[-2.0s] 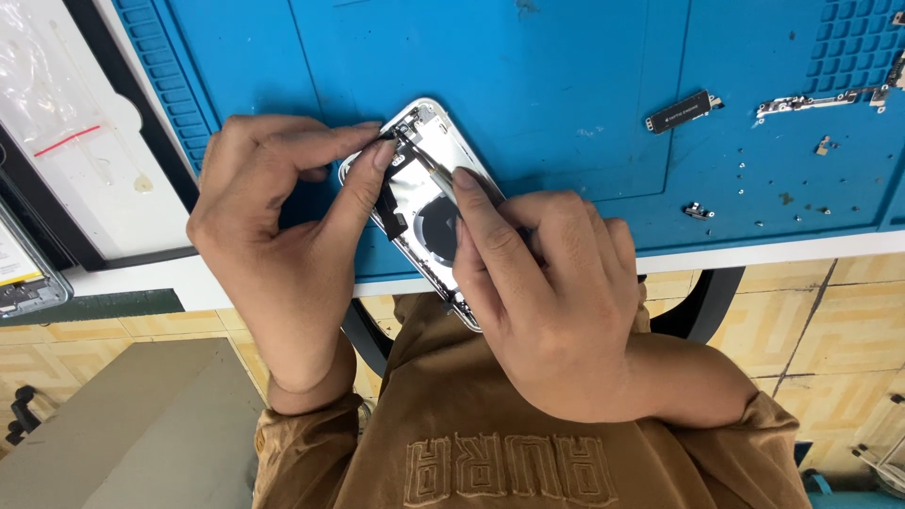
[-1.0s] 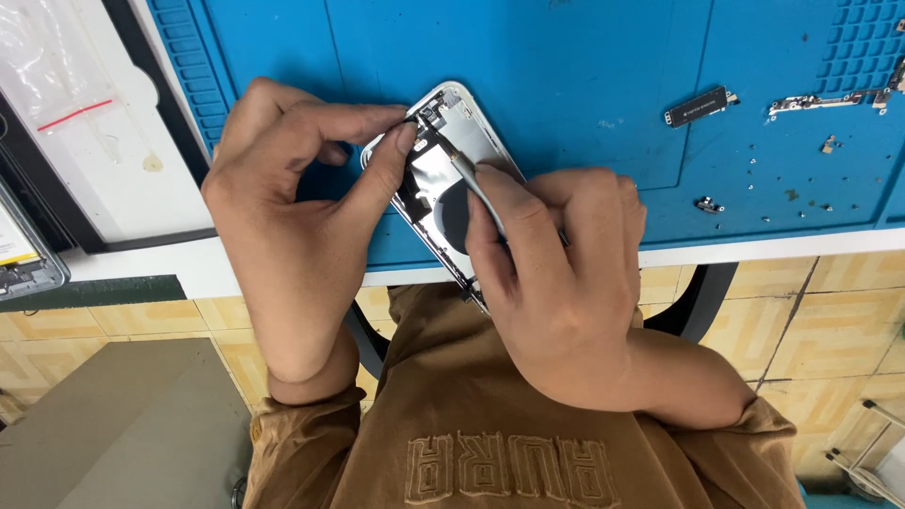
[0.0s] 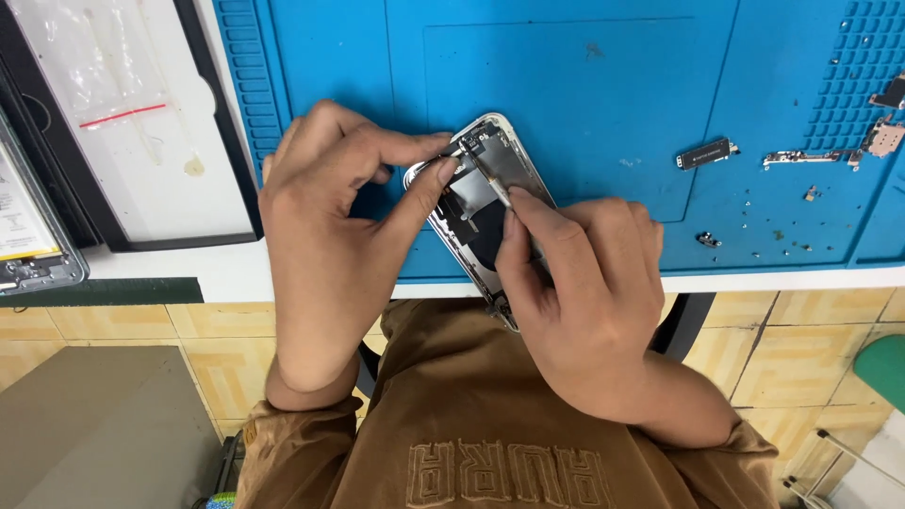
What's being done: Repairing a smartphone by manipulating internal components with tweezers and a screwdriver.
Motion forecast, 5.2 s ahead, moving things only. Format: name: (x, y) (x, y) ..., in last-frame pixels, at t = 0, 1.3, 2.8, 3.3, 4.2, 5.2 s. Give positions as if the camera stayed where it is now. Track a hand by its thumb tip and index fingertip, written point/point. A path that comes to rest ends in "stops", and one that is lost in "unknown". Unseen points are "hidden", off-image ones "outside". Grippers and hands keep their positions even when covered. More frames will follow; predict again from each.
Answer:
gray and orange precision screwdriver: (511, 208) (528, 230) (802, 405) (813, 423) (504, 324) (498, 416)
left hand: (450, 160)/(444, 142) (454, 167)/(446, 162) (442, 196)/(438, 190) (372, 235)/(374, 218) (362, 229)/(410, 194) (383, 300)/(411, 295)
right hand: (520, 207)/(515, 197) (521, 210)/(525, 205) (787, 394)/(793, 355) (791, 410)/(799, 371) (485, 300)/(461, 271) (496, 395)/(491, 399)

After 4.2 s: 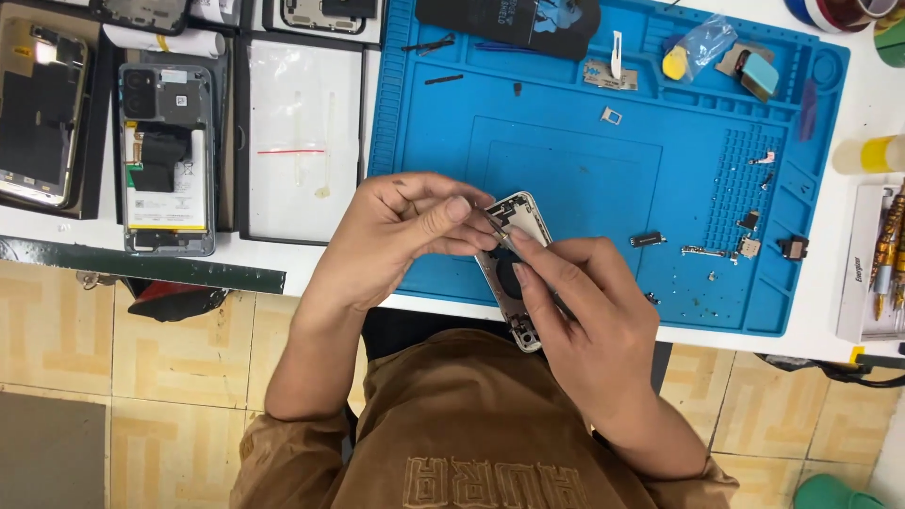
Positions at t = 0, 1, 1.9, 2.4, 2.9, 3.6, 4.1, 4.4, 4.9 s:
gray and orange precision screwdriver: (537, 274) (535, 317) (532, 322) (542, 331) (546, 329) (545, 276) (524, 265) stops
left hand: (468, 208)/(488, 202) (469, 252)/(484, 253) (473, 261)/(488, 262) (481, 270)/(494, 268) (485, 270)/(502, 268) (467, 208)/(468, 195) (485, 209)/(483, 208) stops
right hand: (525, 264)/(520, 236) (530, 316)/(539, 291) (525, 323)/(538, 299) (538, 333)/(544, 303) (545, 332)/(548, 303) (545, 274)/(544, 248) (526, 266)/(522, 241) stops

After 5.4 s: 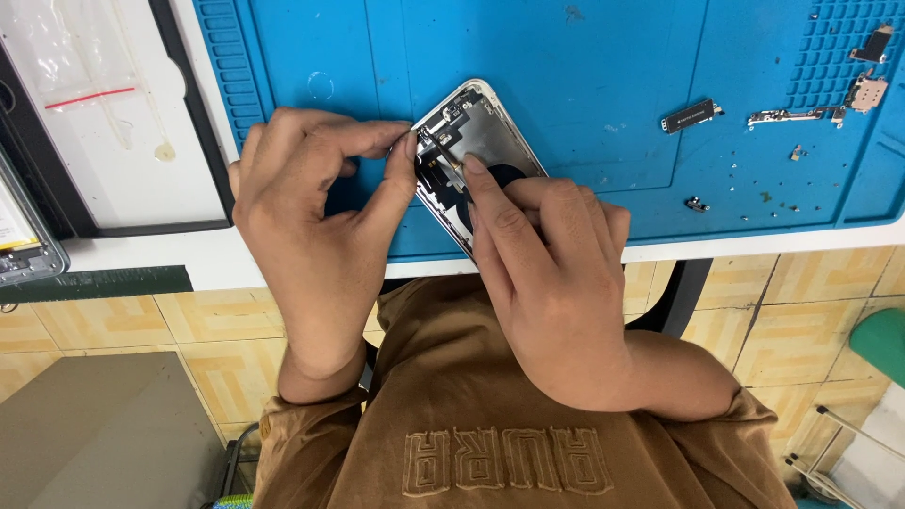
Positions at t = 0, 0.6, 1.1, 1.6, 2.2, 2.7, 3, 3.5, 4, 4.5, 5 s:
open white smartphone housing: (491, 184) (497, 205) (505, 222) (509, 197) (504, 158) (500, 156) (501, 156) (497, 157) (504, 172) (524, 200) (526, 216)
gray and orange precision screwdriver: (482, 202) (478, 215) (485, 231) (483, 209) (485, 178) (485, 175) (483, 177) (481, 177) (507, 219) (633, 250) (652, 309)
left hand: (407, 130)/(403, 137) (414, 147)/(410, 158) (415, 155)/(416, 172) (418, 140)/(417, 150) (423, 116)/(414, 120) (419, 116)/(413, 119) (418, 115)/(411, 117) (418, 115)/(411, 117) (419, 120)/(412, 122) (419, 150)/(421, 139) (417, 145)/(416, 131)
right hand: (484, 204)/(470, 166) (480, 208)/(475, 182) (488, 208)/(488, 217) (486, 195)/(493, 199) (502, 161)/(478, 170) (492, 164)/(478, 169) (478, 167)/(480, 167) (473, 166)/(479, 168) (517, 212)/(507, 194) (547, 305)/(601, 232) (504, 323)/(659, 274)

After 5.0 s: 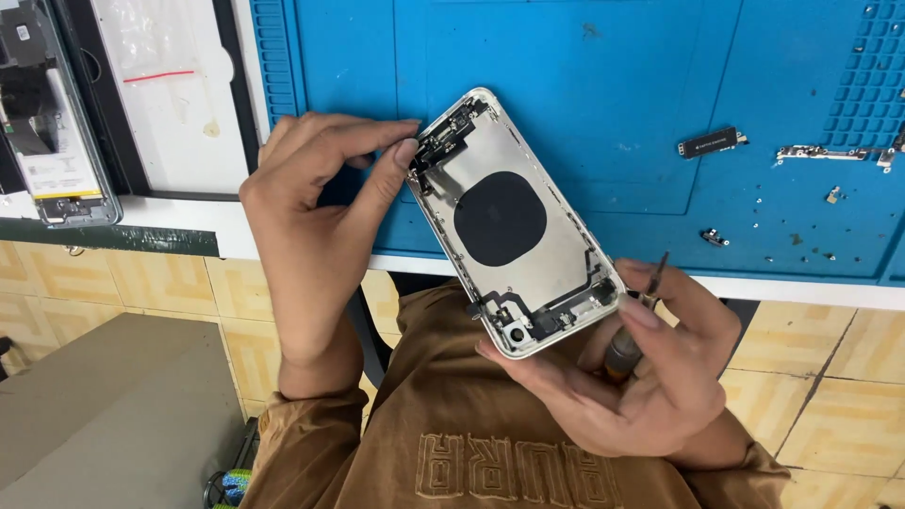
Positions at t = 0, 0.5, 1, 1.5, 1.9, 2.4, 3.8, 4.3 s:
open white smartphone housing: (509, 223) (496, 232) (504, 229) (495, 190) (458, 182) (444, 181) (299, 351) (144, 293)
gray and orange precision screwdriver: (631, 336) (614, 341) (626, 333) (661, 305) (495, 205) (531, 227) (638, 260) (460, 354)
left hand: (412, 144)/(412, 131) (402, 137)/(402, 130) (405, 136)/(405, 129) (398, 137)/(404, 110) (385, 134)/(390, 108) (376, 167)/(363, 116) (406, 454)/(294, 251) outside/(248, 70)
right hand: (487, 331)/(635, 299) (449, 363)/(631, 310) (460, 353)/(645, 310) (623, 314)/(704, 239) (493, 210)/(489, 180) (529, 237)/(539, 188) (607, 249)/(696, 276) unknown

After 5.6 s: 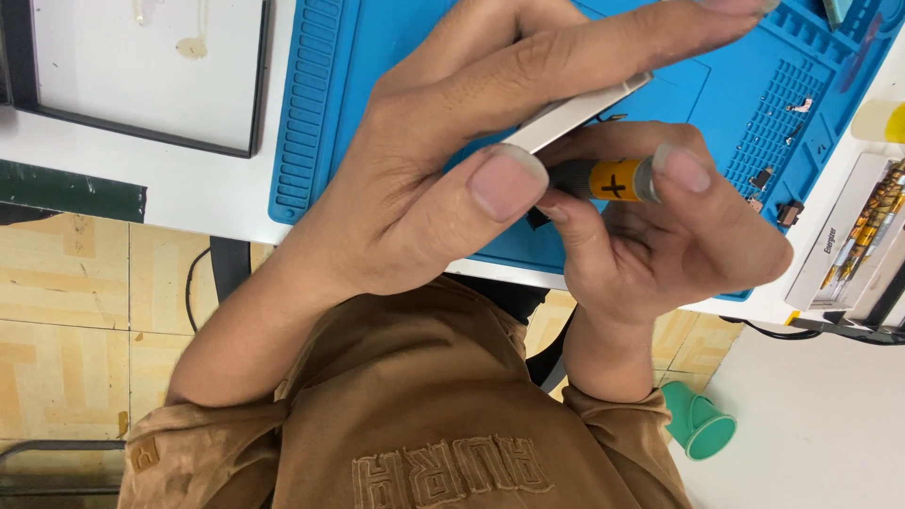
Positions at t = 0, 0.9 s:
open white smartphone housing: (566, 127) (528, 127)
gray and orange precision screwdriver: (583, 178) (561, 156)
left hand: (511, 164)/(663, 36) (466, 118)/(604, 70)
right hand: (553, 193)/(682, 175) (543, 168)/(647, 101)

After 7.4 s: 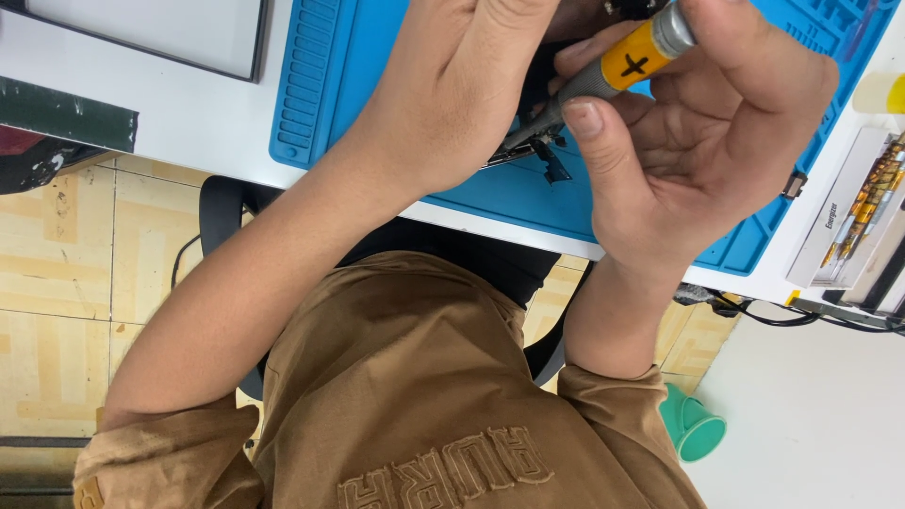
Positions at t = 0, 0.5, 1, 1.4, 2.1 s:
open white smartphone housing: hidden (536, 88) (531, 99) (608, 146) (592, 191)
gray and orange precision screwdriver: (591, 85) (573, 82) (567, 103) outside (723, 349)
right hand: (584, 105)/(709, 22) (591, 87)/(679, 1) (558, 132)/(647, 31) (870, 499)/outside (776, 354)/(755, 312)

